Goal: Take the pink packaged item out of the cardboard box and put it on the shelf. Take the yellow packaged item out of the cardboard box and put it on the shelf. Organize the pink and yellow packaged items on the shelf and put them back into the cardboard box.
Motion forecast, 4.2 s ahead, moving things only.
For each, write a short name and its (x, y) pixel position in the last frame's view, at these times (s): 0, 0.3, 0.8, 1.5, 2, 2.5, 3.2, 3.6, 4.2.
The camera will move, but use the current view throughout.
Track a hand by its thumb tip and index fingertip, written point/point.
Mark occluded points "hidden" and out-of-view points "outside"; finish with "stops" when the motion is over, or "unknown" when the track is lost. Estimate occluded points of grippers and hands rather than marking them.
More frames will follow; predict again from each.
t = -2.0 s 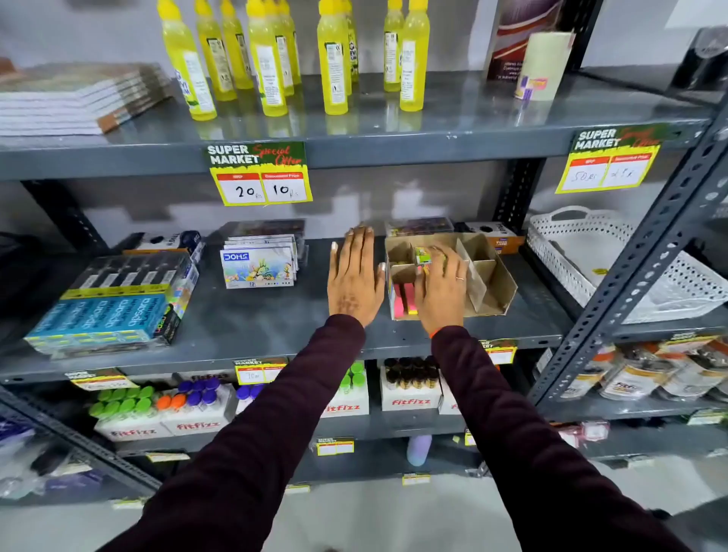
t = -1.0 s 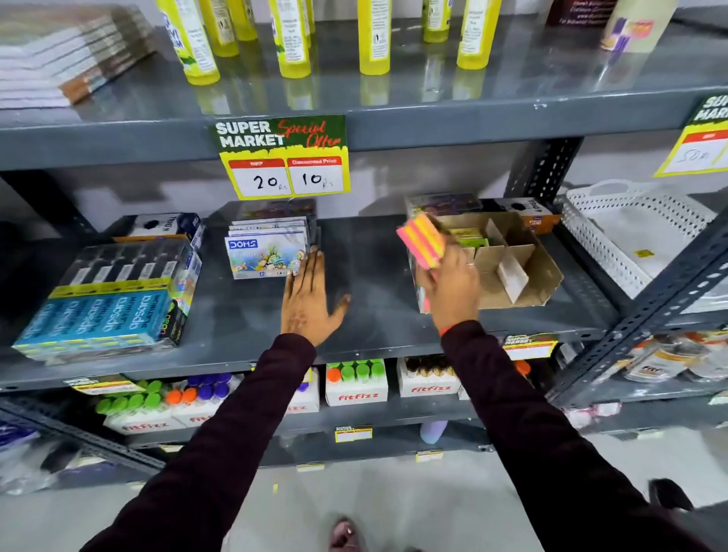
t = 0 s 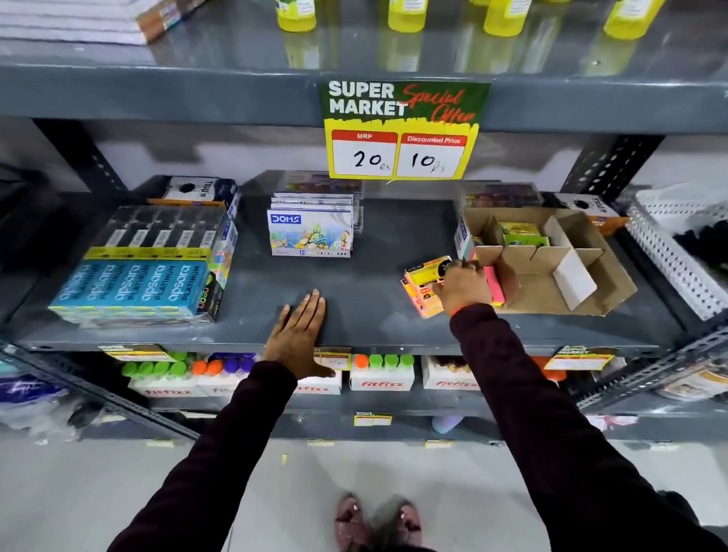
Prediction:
orange sticky note pack: (429, 272) (426, 268) (369, 253) (372, 269) stops
yellow sticky note pack: hidden hidden (448, 276) (429, 271) (351, 302) (363, 312) stops
pink sticky note pack: hidden hidden hidden hidden (438, 284) (420, 277) (416, 250) (426, 255) (426, 255)
orange sticky note pack: hidden hidden hidden hidden hidden hidden (424, 291) (424, 288) (397, 255)
left hand: (336, 370)/(319, 296) (326, 362)/(308, 301) (325, 361)/(307, 300) (329, 364)/(305, 299) (321, 362)/(306, 300) (329, 364)/(304, 300) stops
right hand: (436, 282)/(457, 268) (432, 281)/(460, 259) (387, 260)/(377, 247) (428, 285)/(446, 268) (373, 316)/(349, 292) (422, 283)/(438, 262) (431, 259)/(415, 247) (426, 283)/(444, 279) (419, 252)/(411, 247)

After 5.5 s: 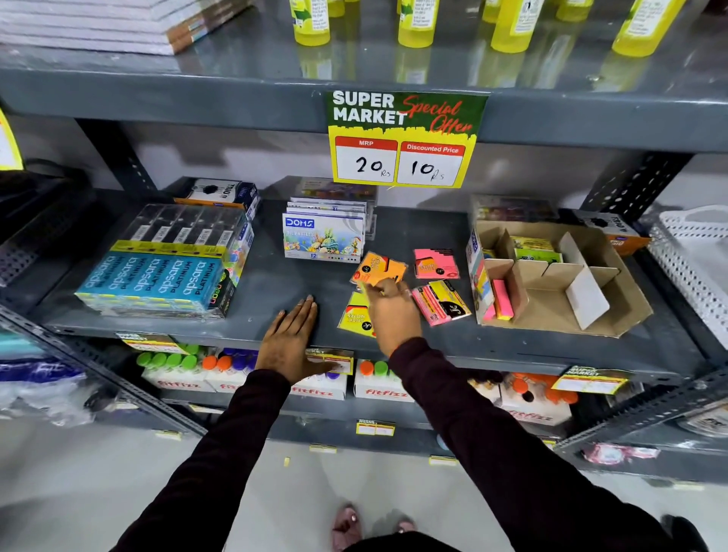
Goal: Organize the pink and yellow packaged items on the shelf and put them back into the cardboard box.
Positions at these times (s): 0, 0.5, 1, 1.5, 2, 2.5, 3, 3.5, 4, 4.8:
yellow sticky note pack: (363, 298) (363, 316) (364, 312) (370, 315) (370, 315) (370, 315) (370, 315) (370, 315) (370, 315) (383, 309)
pink sticky note pack: (441, 302) (441, 302) (441, 302) (424, 295) (426, 257) (430, 260) (429, 263) (548, 288) (544, 296) (534, 312)
left hand: (336, 364)/(312, 302) (313, 358)/(312, 303) (332, 362)/(311, 303) (336, 361)/(313, 302) (339, 364)/(313, 301) (337, 364)/(313, 307) (342, 361)/(313, 304) (342, 360)/(312, 308) (342, 357)/(313, 307) (339, 363)/(313, 304)
right hand: (373, 305)/(369, 289) (357, 346)/(368, 294) (361, 325)/(387, 295) (437, 300)/(451, 284) (453, 264)/(441, 259) (439, 288)/(440, 252) (419, 283)/(444, 266) (527, 288)/(556, 300) (514, 279)/(535, 271) (383, 329)/(414, 293)

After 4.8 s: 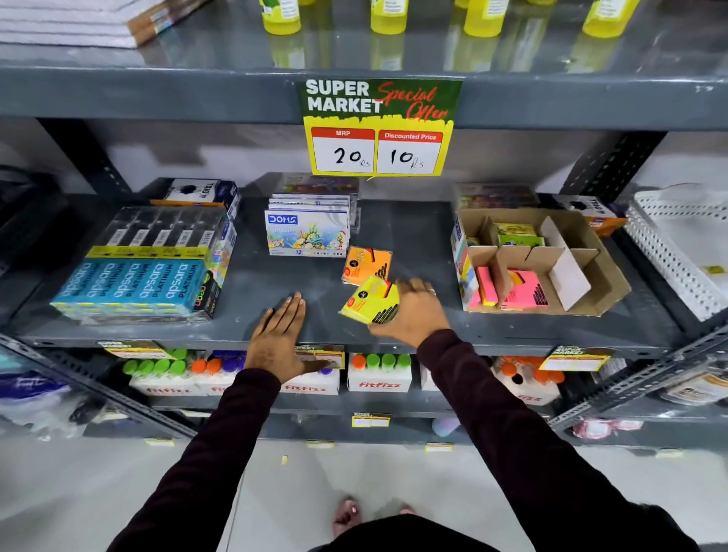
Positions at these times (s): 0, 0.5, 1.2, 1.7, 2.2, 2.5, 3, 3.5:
orange sticky note pack: (366, 265) (366, 265) (366, 265) (364, 258) (381, 269) (537, 254) (525, 273) (527, 273)
yellow sticky note pack: (371, 302) (526, 265) (526, 275) (526, 284) (526, 284) hidden hidden hidden
left hand: (330, 358)/(301, 301) (328, 364)/(302, 299) (329, 362)/(301, 298) (330, 361)/(301, 302) (331, 363)/(301, 301) (331, 362)/(300, 300) (328, 361)/(301, 301) (341, 341)/(307, 306)
right hand: (372, 322)/(402, 284) (514, 274)/(547, 286) (516, 274)/(531, 273) (328, 272)/(383, 252) (370, 291)/(407, 257) (506, 275)/(554, 251) (516, 287)/(526, 267) (514, 281)/(526, 268)

